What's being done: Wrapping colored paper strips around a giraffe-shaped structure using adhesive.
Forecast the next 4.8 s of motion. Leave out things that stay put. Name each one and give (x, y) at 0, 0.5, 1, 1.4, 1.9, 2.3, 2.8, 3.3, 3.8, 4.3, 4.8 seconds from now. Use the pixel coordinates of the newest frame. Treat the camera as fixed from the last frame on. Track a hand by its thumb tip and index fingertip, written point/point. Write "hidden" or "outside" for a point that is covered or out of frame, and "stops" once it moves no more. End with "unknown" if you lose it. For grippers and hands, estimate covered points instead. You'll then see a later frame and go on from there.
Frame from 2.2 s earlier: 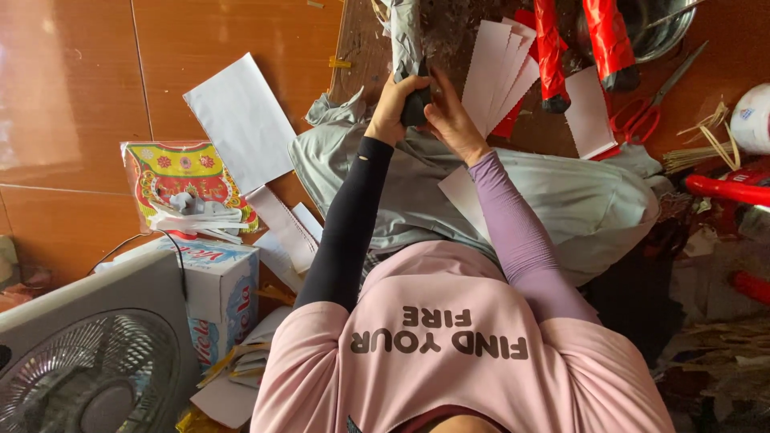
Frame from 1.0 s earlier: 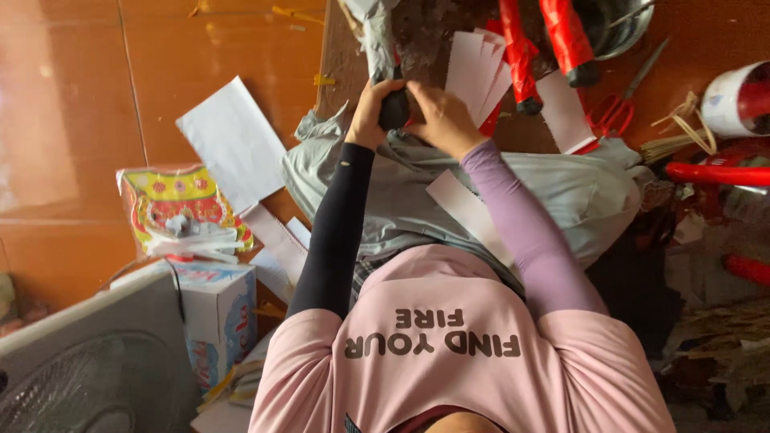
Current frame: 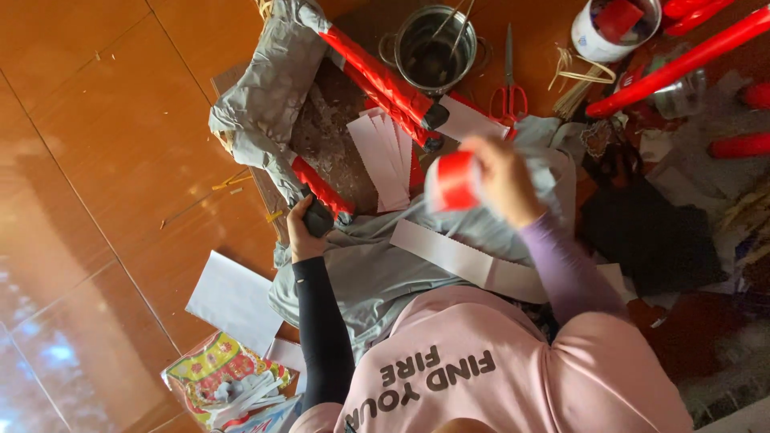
paper-covered bamboo giraffe figure with red legs: (277, 82) (277, 66) (284, 76) (273, 101) (286, 143) (291, 144) (299, 157) (299, 157) (299, 157) (299, 157) (292, 157)
long red paper strip with white back: (463, 180) (547, 80) (552, 112) (413, 112) (319, 199) (314, 196) (309, 191) (318, 184) (320, 187) (325, 180) (313, 179)
left hand: (306, 197)/(312, 201) (313, 196)/(320, 198) (321, 195)/(325, 191) (322, 197)/(319, 188) (324, 180)/(318, 168) (299, 181)/(332, 182) (314, 204)/(321, 203) (313, 206)/(325, 204) (318, 207)/(312, 203) (344, 191)/(329, 185) (344, 188)/(330, 186)
right hand: (476, 156)/(466, 147) (431, 48)/(433, 42) (426, 78)/(418, 74) (441, 81)/(425, 60) (330, 209)/(310, 200) (339, 207)/(316, 204) (368, 181)/(373, 200) (353, 176)/(354, 174) (354, 178)/(353, 173) (353, 178)/(350, 174) (323, 189)/(325, 159)

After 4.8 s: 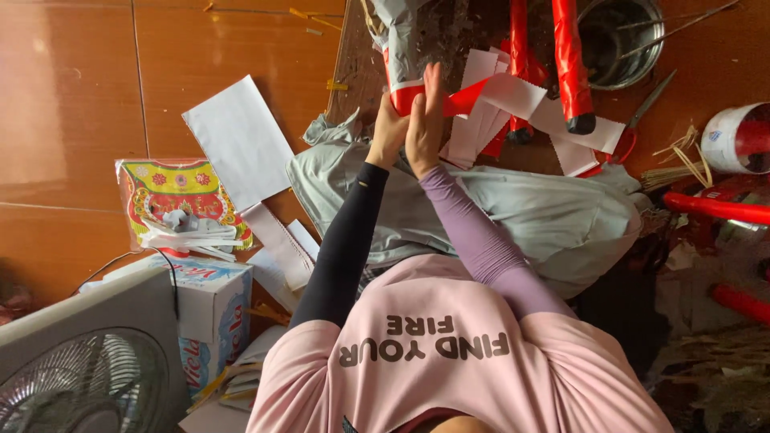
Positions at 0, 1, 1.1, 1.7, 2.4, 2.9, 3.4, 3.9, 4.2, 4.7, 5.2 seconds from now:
paper-covered bamboo giraffe figure with red legs: (403, 30) (410, 46) (412, 44) (427, 56) (404, 70) (407, 56) (407, 56) (407, 56) (407, 56) (407, 56) (410, 67)
long red paper strip with white back: (487, 91) (492, 113) (492, 112) (397, 113) (377, 40) (527, 94) (445, 76) (448, 74) (446, 76) (449, 88) (451, 95)
left hand: (423, 103)/(408, 90) (389, 97)/(423, 107) (392, 99)/(414, 97) (390, 133)/(402, 147) (447, 76)/(436, 79) (421, 363)/(423, 342) outside/(308, 413) outside/(337, 411) outside/(324, 409) (408, 107)/(402, 97) (431, 116)/(417, 103)
right hand: (421, 94)/(441, 61) (393, 87)/(391, 85) (397, 90)/(395, 85) (411, 117)/(408, 108) (412, 123)/(427, 105) (442, 104)/(446, 104) (436, 99)/(435, 122) (435, 97)/(431, 117) (435, 99)/(433, 123) (441, 96)/(434, 98) (482, 87)/(477, 83)

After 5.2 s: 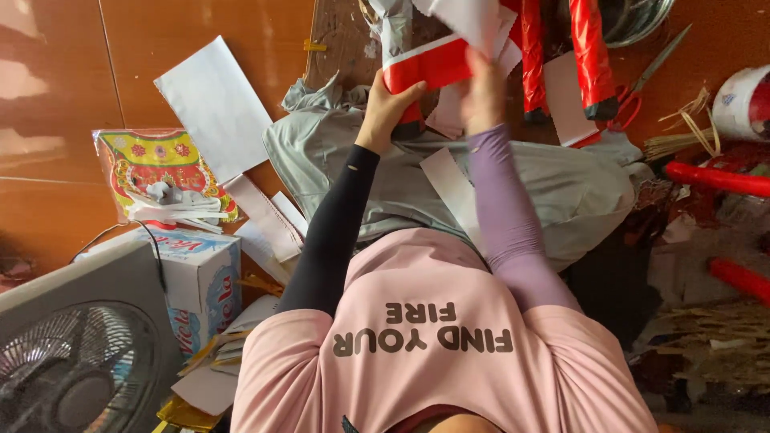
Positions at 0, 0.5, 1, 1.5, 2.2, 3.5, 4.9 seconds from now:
paper-covered bamboo giraffe figure with red legs: (396, 26) (401, 32) outside outside outside outside outside
long red paper strip with white back: (443, 58) (471, 66) (467, 68) (349, 46) (384, 28) (401, 77) (321, 45)
left hand: (422, 83)/(405, 68) (421, 86)/(396, 63) (422, 103)/(379, 55) (342, 32)/outside (406, 53)/(364, 25) (411, 77)/(359, 38) (363, 38)/(341, 36)
right hand: (477, 48)/(471, 43) (435, 79)/(425, 76) (394, 63)/(388, 72) (396, 71)/(403, 56) (429, 39)/(420, 36) (414, 26)/(391, 41) (402, 19)/(388, 50)

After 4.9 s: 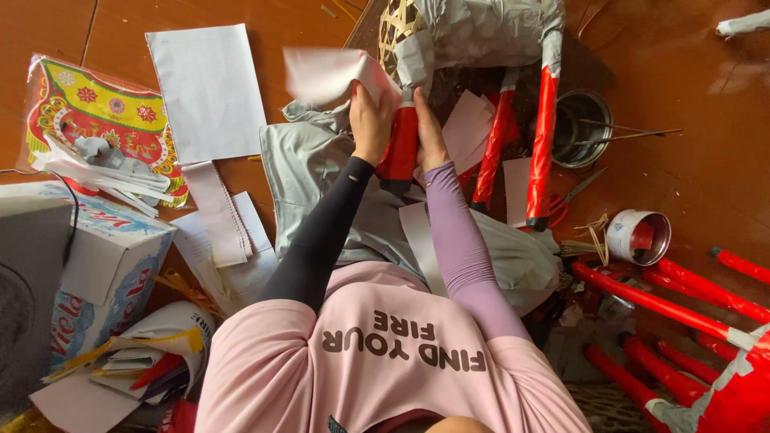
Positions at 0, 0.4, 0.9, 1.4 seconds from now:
long red paper strip with white back: (349, 78) (388, 17) (454, 91) (414, 102)
left hand: (387, 89)/(368, 79) (405, 35)/(395, 29) (422, 97)/(411, 78) (428, 110)/(395, 70)
right hand: (423, 89)/(400, 106) (392, 108)/(427, 83) (443, 89)/(437, 85) (446, 90)/(435, 92)

